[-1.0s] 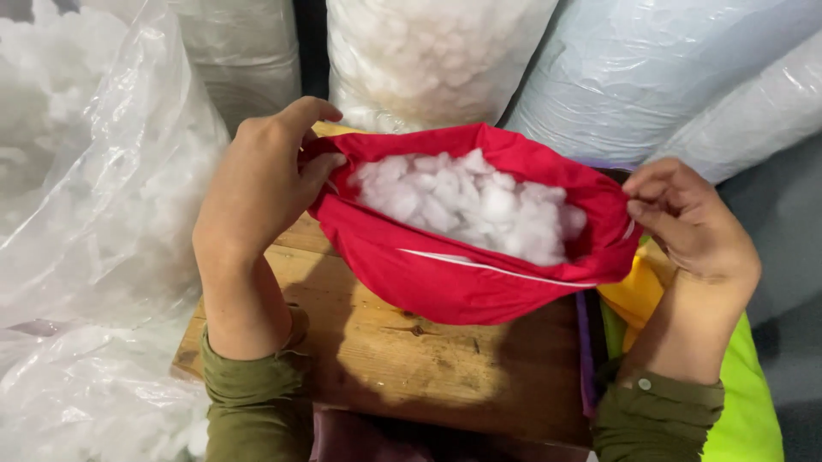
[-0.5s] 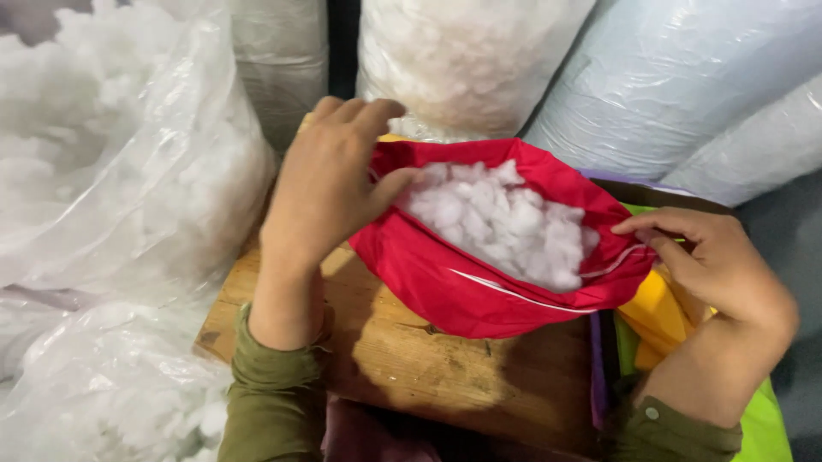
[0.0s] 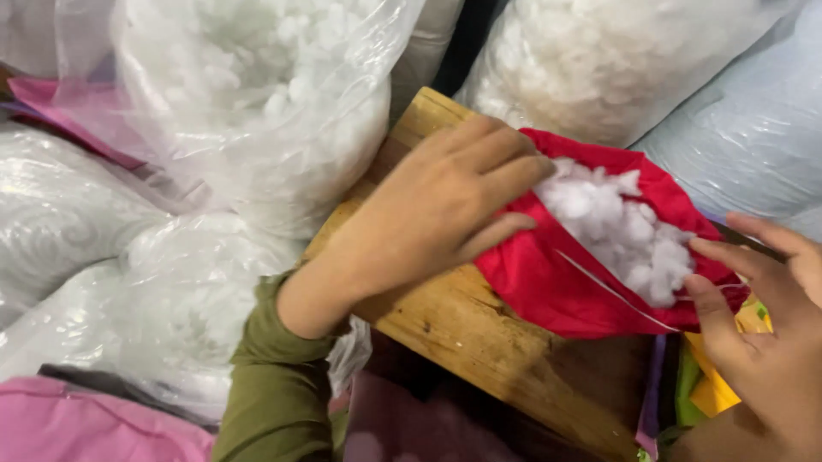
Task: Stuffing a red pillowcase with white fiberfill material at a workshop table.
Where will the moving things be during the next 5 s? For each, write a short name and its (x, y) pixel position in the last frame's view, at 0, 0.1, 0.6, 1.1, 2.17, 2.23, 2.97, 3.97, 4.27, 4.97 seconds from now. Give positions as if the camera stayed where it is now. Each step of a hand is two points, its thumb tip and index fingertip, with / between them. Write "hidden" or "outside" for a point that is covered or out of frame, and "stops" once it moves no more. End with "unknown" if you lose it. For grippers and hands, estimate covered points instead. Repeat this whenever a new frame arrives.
handful of white fiberfill: hidden hidden hidden hidden outside outside (716, 192) (636, 212) (593, 209) (633, 135)
left hand: (533, 224)/(544, 177) (447, 230)/(444, 189) (140, 81)/(119, 51) (153, 132)/(131, 59) (346, 105)/(254, 10) (347, 88)/outside (686, 247)/(764, 134) (579, 184)/(637, 164) (552, 176)/(581, 169) (641, 108)/(654, 87)
right hand: (692, 268)/(700, 242) (626, 277)/(627, 257) (200, 50)/(171, 27) (272, 141)/(262, 131) outside outside (632, 219)/(666, 172) (646, 252)/(657, 217) (612, 269)/(605, 240) (705, 190)/(717, 193)

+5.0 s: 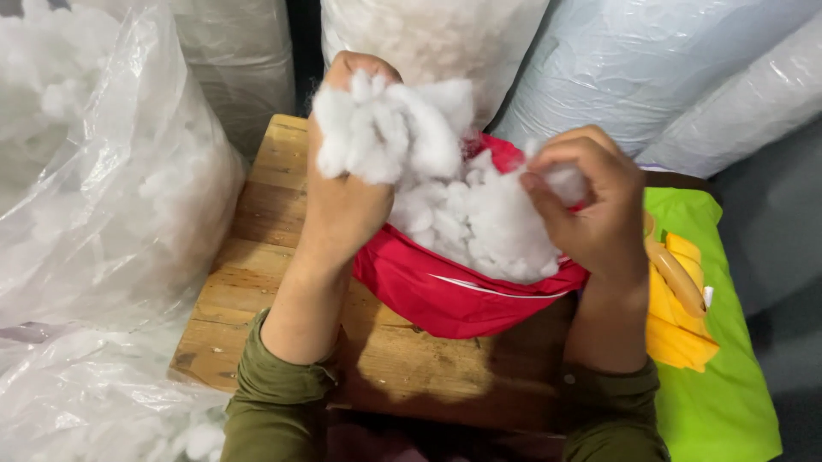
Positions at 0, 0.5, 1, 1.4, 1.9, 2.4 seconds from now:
handful of white fiberfill: (417, 141) (487, 184) (498, 197) (502, 224) (480, 170) (464, 154)
left hand: (392, 118)/(389, 94) (498, 187)/(502, 100) (395, 187)/(426, 87) (494, 253)/(547, 144) (452, 157)/(480, 115) (443, 142)/(438, 91)
right hand: (524, 170)/(536, 169) (521, 210)/(538, 155) (523, 190)/(554, 141) (509, 212)/(498, 182) (490, 211)/(509, 147) (550, 211)/(519, 191)

